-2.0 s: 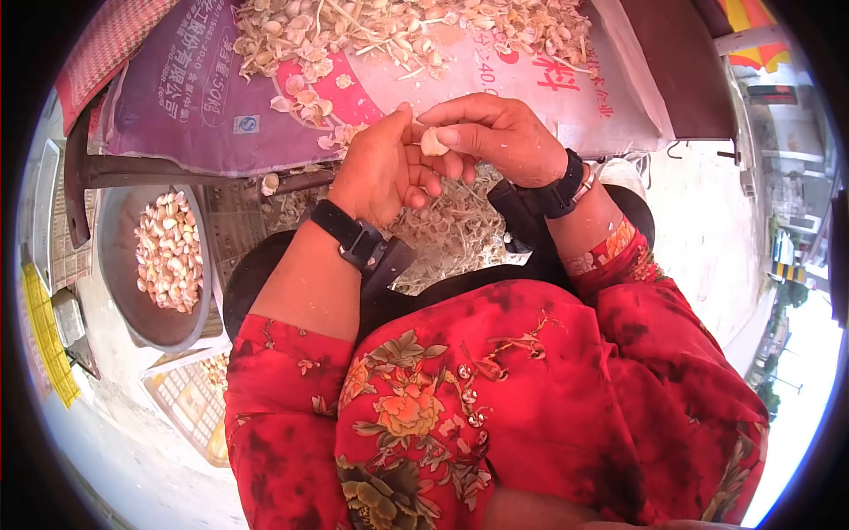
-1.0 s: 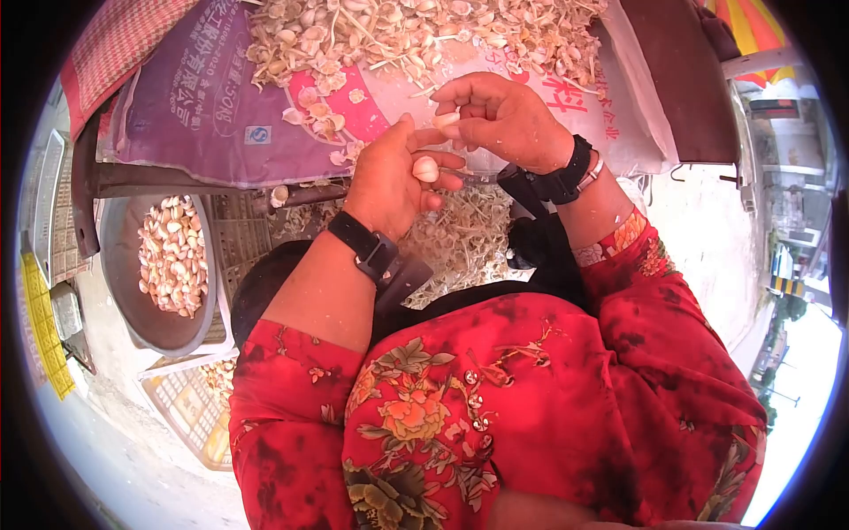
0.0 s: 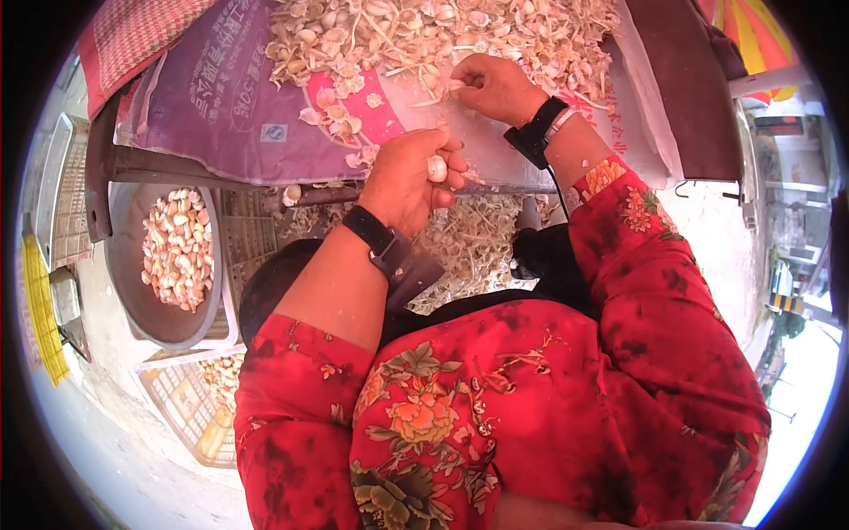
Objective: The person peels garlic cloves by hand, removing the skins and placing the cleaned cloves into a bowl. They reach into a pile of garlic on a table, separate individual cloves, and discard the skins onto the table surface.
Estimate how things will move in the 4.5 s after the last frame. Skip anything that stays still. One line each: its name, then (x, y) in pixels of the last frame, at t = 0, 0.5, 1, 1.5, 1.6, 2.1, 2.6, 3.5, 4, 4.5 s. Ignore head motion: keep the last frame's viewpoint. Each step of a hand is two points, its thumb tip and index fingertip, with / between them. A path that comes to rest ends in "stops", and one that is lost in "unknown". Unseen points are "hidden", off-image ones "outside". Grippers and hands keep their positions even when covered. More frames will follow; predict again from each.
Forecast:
plump garlic clove: (436, 168) (448, 183) (449, 204) (431, 194) hidden hidden hidden hidden hidden hidden
pale garlic clove: (455, 86) (471, 141) (480, 178) (442, 172) (445, 180) (445, 177) (455, 175) (494, 165) (505, 168) (268, 250)
garlic clove with stem: hidden hidden hidden hidden hidden hidden (506, 110) (502, 143) (517, 147) (276, 198)
left hand: (445, 132)/(456, 145) (467, 145)/(475, 165) (479, 173)/(473, 193) (439, 130)/(467, 164) (445, 137)/(465, 168) (451, 138)/(462, 164) (460, 148)/(473, 153) (502, 142)/(507, 147) (520, 146)/(526, 140) (248, 207)/(273, 181)
right hand: (456, 91)/(455, 79) (484, 153)/(467, 141) (488, 192)/(481, 179) (483, 105)/(477, 99) (480, 65)/(475, 59) (441, 85)/(438, 73) (512, 92)/(502, 85) (500, 125)/(498, 123) (533, 112)/(522, 114) (526, 131)/(520, 119)

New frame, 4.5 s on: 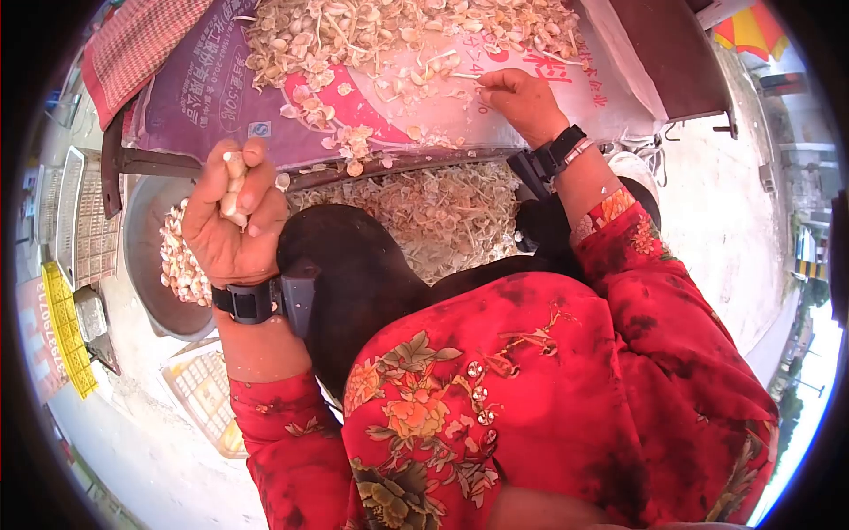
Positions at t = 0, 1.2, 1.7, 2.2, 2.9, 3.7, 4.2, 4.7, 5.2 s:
small garlic clove: hidden hidden (384, 121) (397, 122) (459, 117) (415, 141) (397, 152) (391, 168) (393, 170)
cream garlic clove: hidden hidden hidden hidden hidden (442, 44) (429, 95) (399, 143) (401, 144)
left hand: (215, 174)/(230, 151) (375, 109)/(388, 112) (381, 85)/(401, 100) (402, 92)/(414, 101) (441, 83)/(485, 103) (432, 511)/(546, 494) (392, 119)/(423, 132) (395, 119)/(411, 134) (392, 116)/(417, 131)
right hand: (487, 91)/(481, 82) (438, 72)/(441, 72) (416, 30)/(408, 25) (440, 60)/(444, 47) (457, 32)/(453, 31) (444, 49)/(440, 50) (441, 90)/(425, 87) (445, 71)/(430, 68) (446, 68)/(434, 58)

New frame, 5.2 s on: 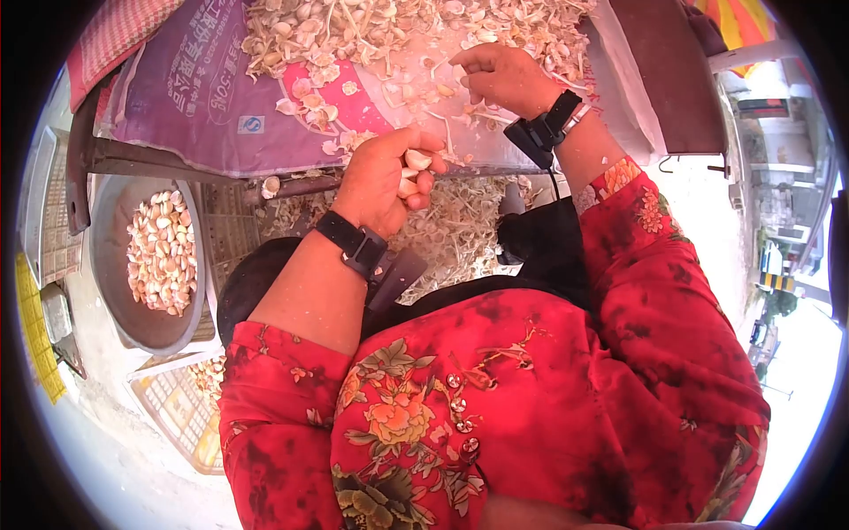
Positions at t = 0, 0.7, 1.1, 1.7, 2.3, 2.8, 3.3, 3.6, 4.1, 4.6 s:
cream garlic clove: (418, 159) (419, 168) (415, 167) (423, 162) (425, 164) (420, 156) (425, 162) (434, 166) (467, 181) hidden
small white garlic clove: hidden (402, 95) (426, 96) (421, 149) (424, 151) (418, 144) hidden hidden hidden hidden
large white garlic clove: hidden hidden hidden hidden hidden (469, 69) hidden hidden hidden (505, 148)
left hand: (412, 127)/(437, 147) (423, 139)/(435, 155) (403, 128)/(430, 145) (421, 127)/(438, 149) (427, 126)/(439, 152) (417, 119)/(432, 143) (425, 127)/(439, 153) (436, 128)/(451, 154) (470, 141)/(486, 171) (444, 110)/(489, 145)
right hand: (467, 80)/(453, 67) (414, 92)/(406, 85) (429, 108)/(424, 96) (492, 37)/(483, 28) (470, 56)/(472, 54) (503, 69)/(469, 69) (371, 234)/(342, 217) (371, 217)/(347, 201) (457, 239)/(414, 220) (535, 174)/(516, 128)

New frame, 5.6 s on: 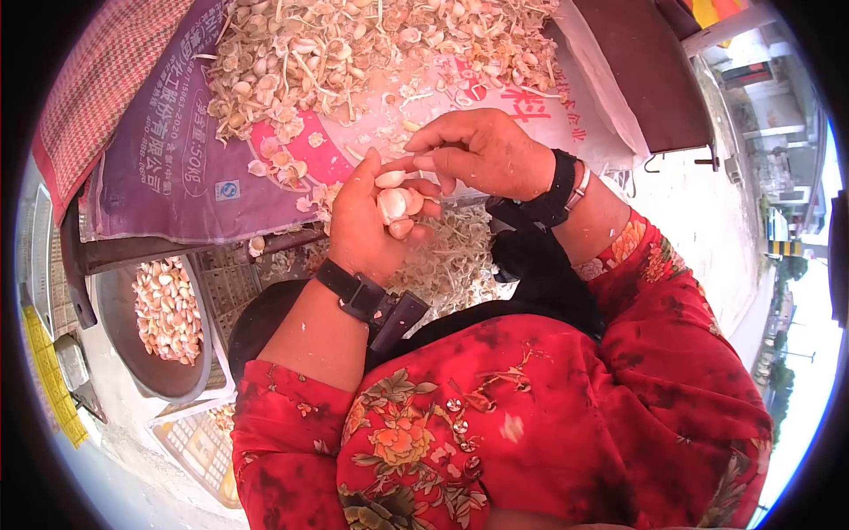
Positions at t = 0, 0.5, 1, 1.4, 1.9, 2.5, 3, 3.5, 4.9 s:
large white garlic clove: (393, 204) (401, 204) (415, 191) (421, 199) (420, 211) (334, 312) hidden hidden hidden
garlic clove with dry stalk: hidden (490, 56) (433, 128) (426, 160) (435, 171) (344, 267) hidden hidden hidden
left hand: (381, 155)/(422, 167) (405, 164)/(428, 175) (421, 158)/(433, 162) (431, 171)/(437, 174) (433, 180)/(440, 179) (321, 267)/(362, 256) (137, 354)/(134, 354) (246, 202)/(276, 186) (391, 177)/(401, 181)
right hand: (431, 150)/(417, 144) (487, 70)/(485, 65) (435, 122)/(435, 119) (432, 159)/(422, 147) (454, 164)/(444, 157) (480, 202)/(474, 196) (485, 223)/(483, 221) (448, 132)/(439, 126) (448, 193)/(453, 181)

